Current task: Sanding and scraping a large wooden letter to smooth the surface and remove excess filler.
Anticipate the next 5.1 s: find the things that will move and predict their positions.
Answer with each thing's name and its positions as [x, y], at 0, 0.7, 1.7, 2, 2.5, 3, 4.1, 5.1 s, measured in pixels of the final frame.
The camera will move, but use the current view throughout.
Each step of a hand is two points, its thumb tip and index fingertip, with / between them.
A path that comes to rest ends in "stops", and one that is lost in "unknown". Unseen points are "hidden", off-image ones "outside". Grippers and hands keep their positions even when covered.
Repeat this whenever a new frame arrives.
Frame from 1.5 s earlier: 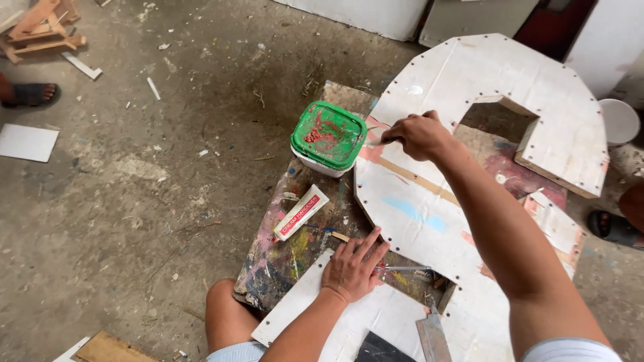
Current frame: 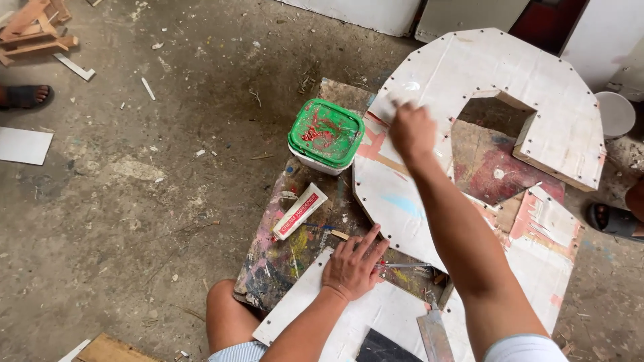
rectangular metal scraper blade: [387, 118] [394, 135] [386, 107] [393, 139] [391, 151] [426, 192] [500, 293] [476, 161]
right hand: [403, 112]/[395, 99] [394, 150]/[383, 128] [397, 107]/[382, 103] [409, 131]/[398, 134] [376, 123]/[371, 116] [401, 168]/[392, 169] [503, 283]/[508, 271] [460, 148]/[472, 135]

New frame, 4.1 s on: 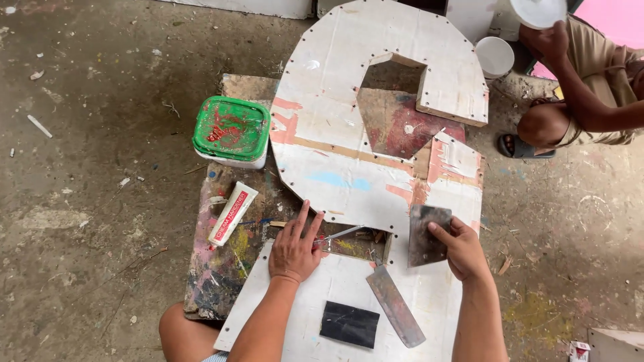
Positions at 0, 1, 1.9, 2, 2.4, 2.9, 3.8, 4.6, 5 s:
rectangular metal scraper blade: [429, 235] [385, 124] [381, 136] [377, 133] [397, 136] [550, 342] [364, 128] [547, 300] [417, 193]
right hand: [428, 225]/[431, 214] [367, 115]/[375, 100] [352, 119]/[375, 109] [350, 116]/[370, 105] [371, 108]/[384, 103] [527, 307]/[562, 324] [350, 93]/[351, 107] [547, 292]/[547, 295] [409, 202]/[402, 179]

